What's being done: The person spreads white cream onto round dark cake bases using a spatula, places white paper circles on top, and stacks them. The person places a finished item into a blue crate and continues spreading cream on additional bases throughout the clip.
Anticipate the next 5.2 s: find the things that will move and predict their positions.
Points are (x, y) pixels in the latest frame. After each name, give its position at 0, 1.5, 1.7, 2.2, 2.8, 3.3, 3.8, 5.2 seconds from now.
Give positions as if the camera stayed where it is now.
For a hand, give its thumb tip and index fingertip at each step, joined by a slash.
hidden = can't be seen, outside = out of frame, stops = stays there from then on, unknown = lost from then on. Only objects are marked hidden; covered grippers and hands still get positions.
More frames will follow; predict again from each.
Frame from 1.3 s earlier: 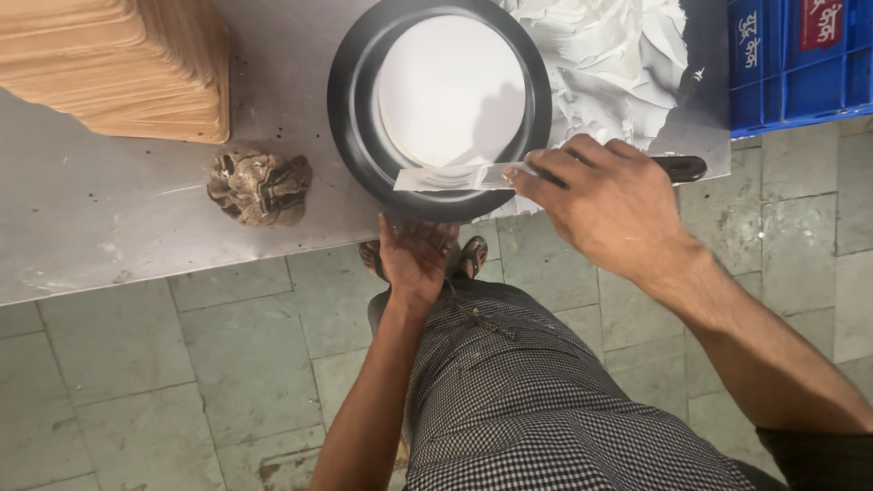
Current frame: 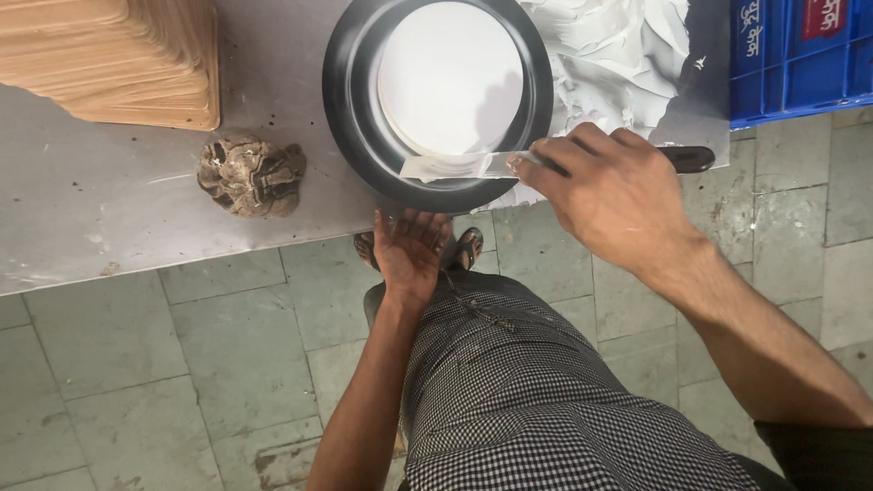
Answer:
metal icing spatula with black handle: (552, 164) (656, 196) (661, 192) (614, 233) (528, 145) (537, 191) (555, 240) (532, 206)
left hand: (376, 212)/(419, 202) (371, 223)/(408, 217) (370, 225)/(409, 219) (368, 230)/(409, 219) (310, 66)/(341, 75) (422, 247)/(416, 236) (436, 246)/(423, 235) (333, 216)/(361, 203)
right hand: (546, 182)/(526, 160) (674, 213)/(671, 203) (658, 202)/(662, 186) (596, 258)/(611, 235) (537, 190)/(541, 155) (547, 238)/(553, 202) (552, 269)/(556, 239) (564, 237)/(555, 215)

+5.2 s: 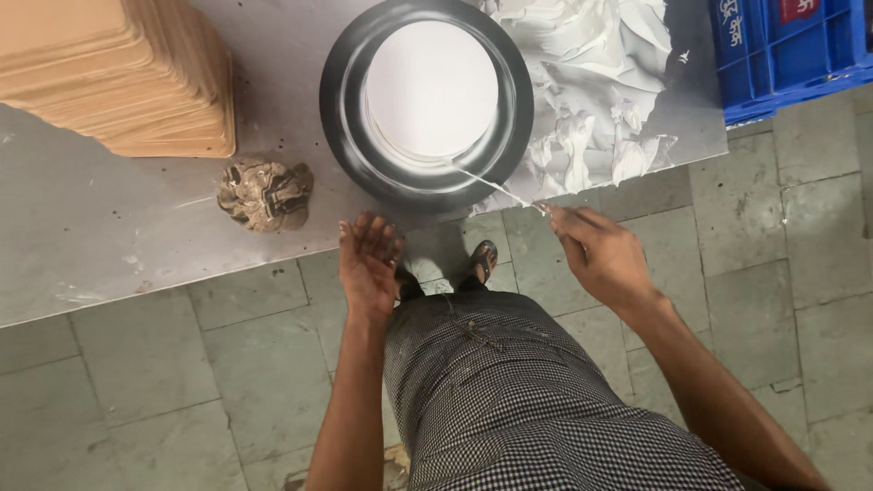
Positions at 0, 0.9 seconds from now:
round black cake turntable: (427, 105) (410, 124)
round white frosted cake: (431, 90) (410, 108)
left hand: (341, 228)/(367, 216) (373, 139)/(377, 139)
right hand: (559, 230)/(548, 210) (543, 220)/(534, 222)

